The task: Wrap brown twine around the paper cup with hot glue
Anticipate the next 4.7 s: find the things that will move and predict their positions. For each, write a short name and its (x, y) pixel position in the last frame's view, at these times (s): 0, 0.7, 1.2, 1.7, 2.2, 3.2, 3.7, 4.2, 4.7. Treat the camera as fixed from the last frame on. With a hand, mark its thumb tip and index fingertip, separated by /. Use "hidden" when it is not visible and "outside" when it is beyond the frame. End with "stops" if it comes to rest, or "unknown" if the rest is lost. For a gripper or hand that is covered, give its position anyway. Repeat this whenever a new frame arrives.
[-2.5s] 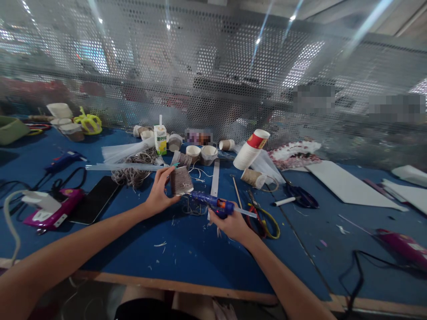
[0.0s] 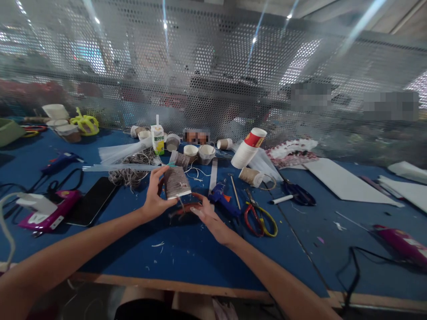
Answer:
twine-wrapped paper cup: (177, 183) (178, 188) (180, 191) (181, 190) (177, 190) (180, 187) stops
brown twine strand: (186, 208) (199, 200) (199, 199) (200, 200) (200, 216) stops
left hand: (178, 193)/(168, 167) (178, 198)/(177, 172) (180, 201)/(179, 174) (180, 198)/(177, 173) (178, 195)/(177, 171) (180, 197)/(177, 172) (180, 197)/(177, 173) (180, 196)/(177, 172) (180, 194)/(175, 170)
right hand: (193, 207)/(191, 195) (209, 195)/(209, 189) (206, 195)/(207, 191) (202, 198)/(203, 193) (215, 210)/(214, 191) (211, 232)/(198, 219) (209, 231)/(197, 218) (209, 227)/(199, 216) (210, 222)/(205, 213)

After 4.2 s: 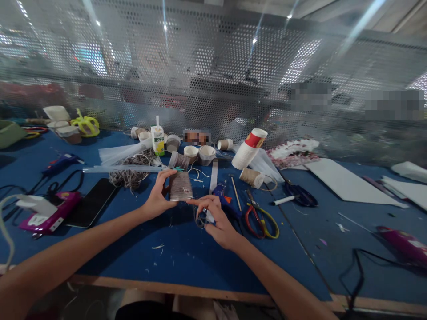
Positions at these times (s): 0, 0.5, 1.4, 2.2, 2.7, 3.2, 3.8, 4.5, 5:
twine-wrapped paper cup: (181, 186) (180, 185) (184, 195) (186, 199) (183, 195) (183, 196) (181, 195) (176, 184) (189, 200)
brown twine strand: (199, 218) (199, 218) (199, 218) (199, 218) (199, 218) (199, 218) (199, 218) (190, 207) hidden
left hand: (180, 198)/(177, 173) (180, 196)/(175, 171) (181, 202)/(180, 176) (182, 206)/(183, 180) (180, 198)/(180, 175) (180, 196)/(181, 176) (178, 193)/(180, 175) (173, 184)/(174, 171) (184, 219)/(187, 182)
right hand: (209, 228)/(199, 217) (211, 224)/(205, 214) (217, 213)/(215, 202) (214, 226)/(206, 226) (218, 219)/(213, 224) (213, 222)/(205, 222) (211, 223)/(204, 222) (212, 223)/(207, 230) (196, 219)/(206, 185)

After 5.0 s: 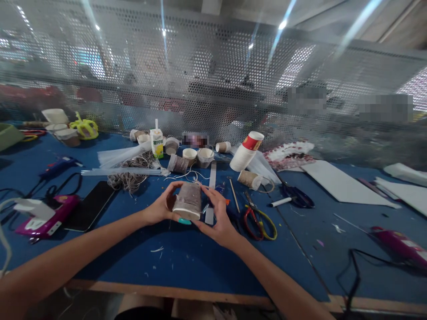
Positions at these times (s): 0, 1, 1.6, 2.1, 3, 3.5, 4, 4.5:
twine-wrapped paper cup: (188, 202) (189, 200) (184, 189) (182, 186) stops
left hand: (183, 221)/(186, 185) (186, 219)/(184, 181) (182, 204)/(175, 176) (181, 200)/(172, 174) stops
right hand: (194, 221)/(204, 188) (201, 211)/(202, 188) (210, 221)/(206, 206) (209, 219)/(201, 214) (210, 224)/(199, 212) (208, 218)/(199, 213) (218, 211)/(209, 206) (202, 223)/(195, 215)

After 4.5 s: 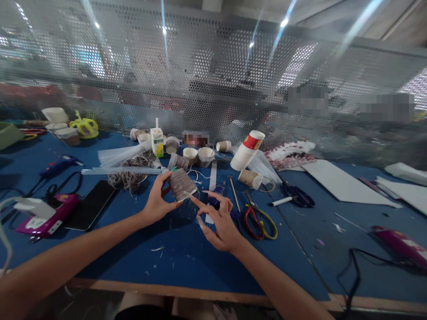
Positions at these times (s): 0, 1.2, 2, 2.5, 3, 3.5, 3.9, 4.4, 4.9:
twine-wrapped paper cup: (182, 185) (192, 197) (191, 196) (177, 182) (157, 174) (175, 182) stops
blue hot glue gun: (220, 197) (220, 197) (220, 197) (220, 197) (220, 197) (219, 200) (224, 189) (220, 188) (220, 204)
brown twine strand: (189, 210) hidden hidden (190, 205) (154, 219) (152, 221) (153, 221) (168, 212) (169, 217)
left hand: (182, 199)/(173, 174) (186, 219)/(183, 182) (183, 216)/(185, 176) (178, 196)/(167, 171) (156, 182)/(143, 163) (177, 193)/(166, 167) (176, 192)/(168, 167) (178, 195)/(168, 173) (179, 196)/(172, 170)
right hand: (202, 223)/(196, 215) (199, 214)/(207, 185) (202, 207)/(205, 186) (207, 212)/(205, 190) (241, 188)/(235, 180) (223, 209)/(224, 201) (221, 194)/(227, 191) (222, 191)/(215, 198) (205, 207)/(211, 215)

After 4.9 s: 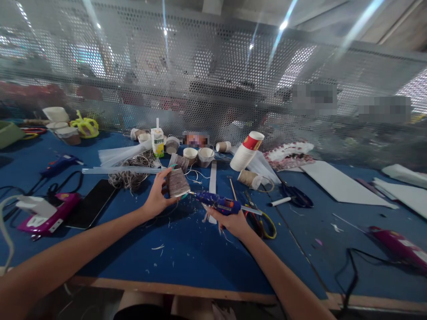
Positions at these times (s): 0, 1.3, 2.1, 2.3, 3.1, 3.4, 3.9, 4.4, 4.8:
blue hot glue gun: (220, 203) (210, 211) (217, 207) (219, 206) (220, 203) (222, 195) stops
right hand: (205, 207)/(211, 215) (207, 215)/(213, 222) (213, 212)/(219, 219) (214, 210)/(219, 217) (215, 209)/(220, 215) (218, 199)/(224, 199) (216, 201)/(225, 185) (207, 231)/(190, 224) (207, 228)/(189, 221)

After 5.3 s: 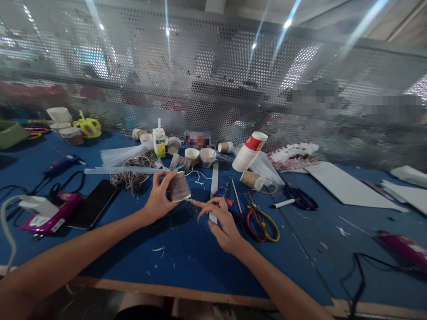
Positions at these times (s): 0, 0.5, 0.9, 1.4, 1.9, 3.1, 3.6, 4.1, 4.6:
twine-wrapped paper cup: (179, 187) (180, 187) (180, 187) (179, 186) (179, 184) (178, 185) (181, 187) (182, 189) (194, 205)
left hand: (179, 194)/(177, 171) (180, 195)/(178, 171) (178, 196)/(177, 172) (179, 195)/(176, 171) (177, 195)/(174, 170) (180, 196)/(170, 169) (185, 199)/(176, 174) (186, 200)/(176, 174) (189, 218)/(191, 183)
right hand: (211, 222)/(200, 219) (222, 206)/(217, 210) (209, 225)/(195, 223) (213, 216)/(201, 216) (214, 217)/(206, 219) (220, 205)/(216, 206) (205, 223)/(198, 218) (201, 214)/(210, 207) (197, 216)/(210, 207)

